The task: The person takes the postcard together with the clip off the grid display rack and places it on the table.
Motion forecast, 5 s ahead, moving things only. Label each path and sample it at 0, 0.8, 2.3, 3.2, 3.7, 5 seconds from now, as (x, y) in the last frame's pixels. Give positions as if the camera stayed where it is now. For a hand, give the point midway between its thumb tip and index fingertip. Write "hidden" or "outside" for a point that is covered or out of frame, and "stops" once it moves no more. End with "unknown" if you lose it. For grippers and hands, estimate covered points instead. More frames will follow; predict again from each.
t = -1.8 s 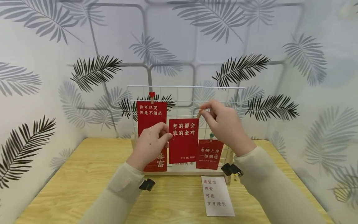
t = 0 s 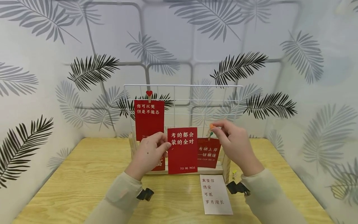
red postcard reading 考的都会 蒙的全对: (182, 151) (181, 155) (181, 168) (182, 174) (184, 176) (184, 183)
wooden clip with orange heart: (211, 129) (216, 135) (232, 145) (236, 153) (235, 156) (238, 161)
left hand: (172, 143) (170, 147) (172, 158) (173, 163) (174, 165) (176, 170)
right hand: (209, 127) (215, 132) (229, 143) (233, 148) (233, 150) (235, 154)

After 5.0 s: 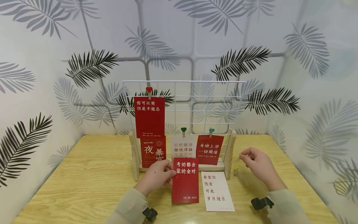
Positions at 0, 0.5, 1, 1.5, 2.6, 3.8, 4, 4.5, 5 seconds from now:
red postcard reading 考的都会 蒙的全对: (185, 180) (186, 185) (187, 187) (188, 189) (188, 190) stops
wooden clip with orange heart: (239, 158) (239, 164) (240, 168) (241, 172) stops
left hand: (177, 168) (177, 171) (178, 173) (179, 176) (177, 176) (178, 172) (178, 171) (178, 167) (178, 166)
right hand: (236, 151) (236, 156) (237, 160) (237, 165) (236, 165) (237, 162) (236, 161) (235, 158) (234, 155)

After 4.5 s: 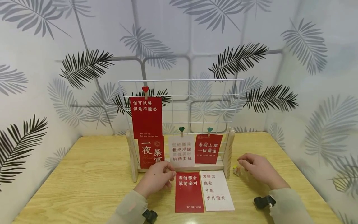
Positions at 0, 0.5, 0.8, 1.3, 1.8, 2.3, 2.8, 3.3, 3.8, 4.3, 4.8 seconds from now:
left hand: (177, 167) (176, 166) (176, 165) (176, 163) (172, 159) (171, 158) (167, 156) (163, 153) (158, 150) (154, 147) (148, 141)
right hand: (234, 156) (233, 154) (232, 153) (231, 152) (228, 152) (224, 152) (219, 154) (211, 152) (204, 147) (197, 139) (189, 131)

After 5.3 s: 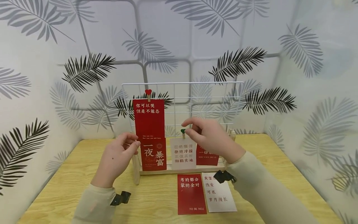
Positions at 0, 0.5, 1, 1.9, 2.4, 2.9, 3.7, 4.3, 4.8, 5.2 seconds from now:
left hand: (143, 139) (140, 132) (139, 128) (141, 124) (142, 123) (143, 122) (142, 123) stops
right hand: (184, 128) (180, 122) (177, 116) (174, 109) (168, 106) (160, 99) (152, 95) stops

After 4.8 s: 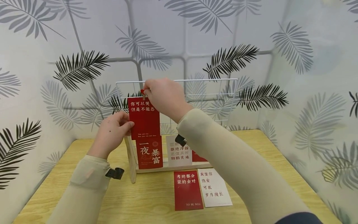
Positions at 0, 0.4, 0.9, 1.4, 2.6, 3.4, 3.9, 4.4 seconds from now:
red postcard reading 你可以哭 但是不能怂: (144, 118) (143, 118) (143, 120) (141, 121) (145, 123) (145, 126) (144, 126) (144, 130)
wooden clip with red heart: (143, 93) (142, 94) (141, 96) (144, 93) (156, 95) (166, 101) (176, 103) (186, 108)
left hand: (138, 122) (136, 123) (136, 124) (134, 125) (137, 128) (138, 129) (137, 130) (136, 134)
right hand: (149, 93) (148, 94) (148, 95) (149, 93) (161, 95) (169, 100) (179, 103) (188, 108)

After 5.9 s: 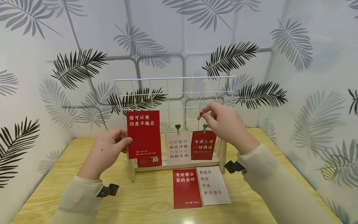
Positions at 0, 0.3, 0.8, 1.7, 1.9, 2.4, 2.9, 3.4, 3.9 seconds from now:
red postcard reading 你可以哭 但是不能怂: (144, 134) (144, 136) (143, 140) (145, 147) (146, 148) (146, 150) (147, 154) (148, 158) (149, 159)
wooden clip with red heart: (200, 115) (204, 117) (209, 122) (219, 129) (219, 130) (222, 132) (225, 136) (229, 142) (232, 144)
left hand: (136, 138) (136, 140) (137, 142) (139, 149) (139, 149) (139, 151) (141, 154) (142, 157) (143, 159)
right hand: (202, 115) (205, 116) (210, 121) (218, 127) (219, 128) (221, 131) (224, 135) (227, 140) (230, 142)

